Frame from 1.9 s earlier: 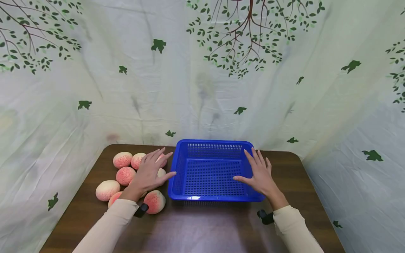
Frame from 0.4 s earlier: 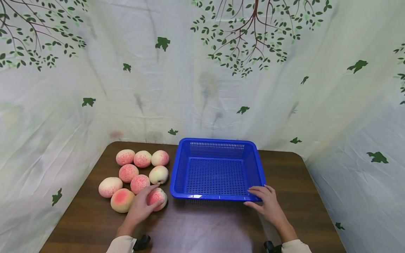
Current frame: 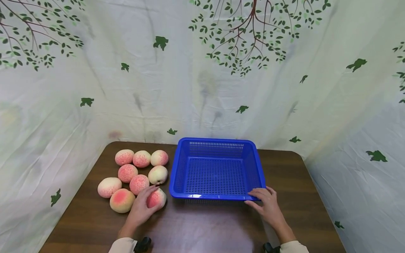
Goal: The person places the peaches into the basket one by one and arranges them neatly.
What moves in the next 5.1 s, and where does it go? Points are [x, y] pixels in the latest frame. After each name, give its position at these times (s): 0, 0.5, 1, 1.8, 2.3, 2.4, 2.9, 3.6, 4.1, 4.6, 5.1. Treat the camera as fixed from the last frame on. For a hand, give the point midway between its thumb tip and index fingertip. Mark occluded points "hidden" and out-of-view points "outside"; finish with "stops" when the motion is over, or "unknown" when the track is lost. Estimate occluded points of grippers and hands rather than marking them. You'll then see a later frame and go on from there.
pink and cream peach: [156, 199] [157, 198] [157, 199] [151, 190] [168, 166] [174, 162] [195, 149] [197, 155] [196, 157] stops
left hand: [154, 196] [154, 196] [155, 197] [146, 187] [163, 164] [169, 159] [190, 147] [191, 151] [191, 154] stops

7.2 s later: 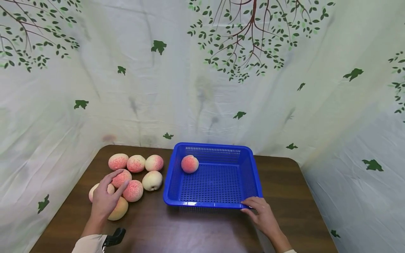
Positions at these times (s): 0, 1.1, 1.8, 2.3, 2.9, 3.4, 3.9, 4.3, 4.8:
yellow peach with red blush: [116, 208] [116, 208] [116, 207] [116, 206] [121, 192] [157, 167] [193, 156] [209, 154] [213, 157]
left hand: [120, 174] [115, 206] [116, 206] [116, 206] [121, 190] [155, 168] [191, 157] [206, 154] [211, 157]

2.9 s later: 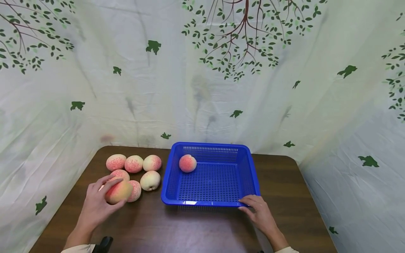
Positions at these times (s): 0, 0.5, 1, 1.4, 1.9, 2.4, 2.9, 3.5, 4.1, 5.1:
yellow peach with red blush: [118, 192] [153, 166] [189, 155] [205, 153] [210, 156] [214, 160] [210, 163] [208, 164] [207, 164] [204, 165]
left hand: [118, 190] [152, 167] [188, 156] [203, 153] [208, 156] [212, 159] [208, 162] [206, 164] [206, 164] [194, 142]

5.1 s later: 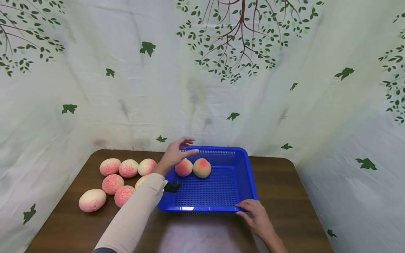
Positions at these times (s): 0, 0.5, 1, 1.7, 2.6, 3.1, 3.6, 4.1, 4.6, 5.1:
pink speckled peach: [125, 196] [125, 196] [125, 196] [124, 197] [125, 197] [126, 196] [126, 196] [124, 197] [119, 191] [128, 173]
left hand: [190, 145] [142, 154] [119, 172] [123, 191] [126, 195] [125, 195] [125, 195] [123, 195] [117, 188] [127, 172]

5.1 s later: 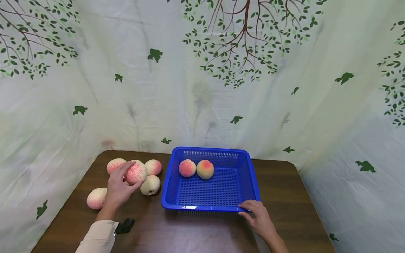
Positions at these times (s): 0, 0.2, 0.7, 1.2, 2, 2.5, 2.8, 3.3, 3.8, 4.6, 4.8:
pink speckled peach: [135, 173] [145, 168] [176, 158] [201, 154] [224, 164] [225, 167] [225, 168] [223, 170] stops
left hand: [134, 172] [144, 166] [174, 157] [199, 153] [222, 164] [224, 166] [224, 167] [222, 169] [222, 168] [221, 165] [217, 161]

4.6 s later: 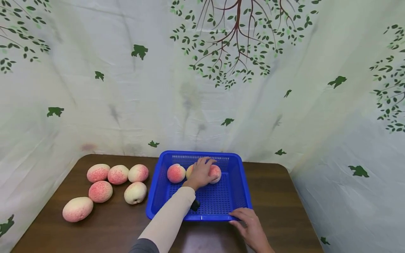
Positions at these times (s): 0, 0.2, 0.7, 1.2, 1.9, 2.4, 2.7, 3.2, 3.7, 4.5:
pale cream speckled peach: [78, 209] [78, 209] [78, 209] [78, 209] [78, 209] [76, 210] [77, 209] [79, 209] [77, 209] [85, 196]
left hand: [211, 169] [207, 165] [174, 160] [88, 173] [62, 191] [70, 202] [75, 204] [77, 206] [74, 205] [82, 192]

